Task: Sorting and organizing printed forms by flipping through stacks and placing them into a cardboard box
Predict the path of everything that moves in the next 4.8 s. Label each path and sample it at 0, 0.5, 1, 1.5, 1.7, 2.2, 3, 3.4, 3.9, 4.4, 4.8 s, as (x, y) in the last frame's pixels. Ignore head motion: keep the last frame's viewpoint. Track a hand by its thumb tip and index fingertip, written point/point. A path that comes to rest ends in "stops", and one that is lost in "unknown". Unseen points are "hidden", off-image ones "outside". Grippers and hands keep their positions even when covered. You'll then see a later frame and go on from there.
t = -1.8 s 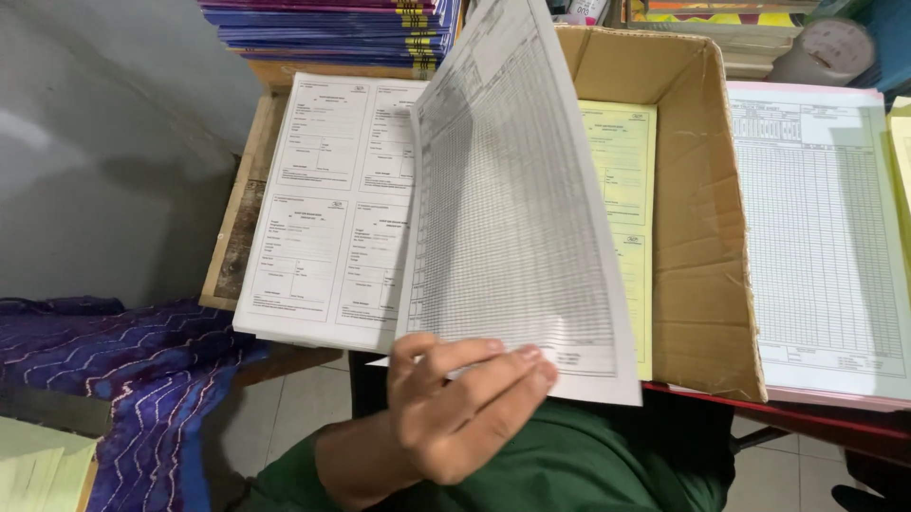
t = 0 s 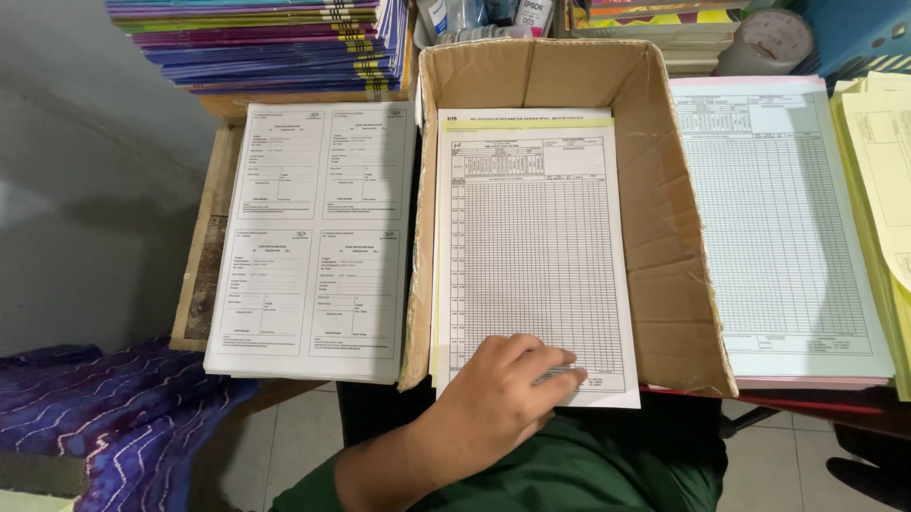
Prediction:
white grid form sheet: (538, 267) (537, 245) (436, 290) (436, 290) (436, 290) hidden hidden hidden hidden hidden hidden
yellow two-panel form sheet: (885, 182) (885, 182) outside (589, 225) (545, 227) (519, 253) (525, 244) stops
left hand: (553, 398)/(580, 377) (540, 389)/(555, 347) (556, 392)/(559, 365) outside outside (423, 397)/(407, 357) (460, 373)/(460, 352) (461, 372)/(458, 361) (455, 386)/(448, 376) (346, 367)/(334, 352) (343, 392)/(328, 348)

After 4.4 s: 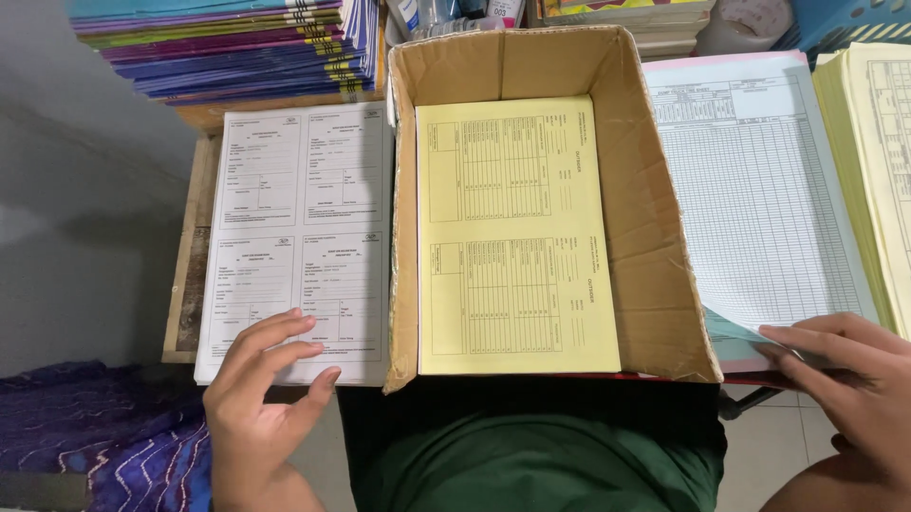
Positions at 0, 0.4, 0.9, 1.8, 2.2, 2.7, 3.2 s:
light blue grid form sheet: (754, 208) (751, 206) (753, 205) (647, 208) (562, 210) (489, 245) (489, 250)
left hand: (334, 367)/(322, 353) (336, 393)/(318, 350) (321, 391)/(318, 372) (321, 355)/(309, 339) (318, 365)/(311, 338) stops
right hand: (785, 347)/(769, 322) (785, 343)/(771, 329) (792, 328)/(808, 326) unknown

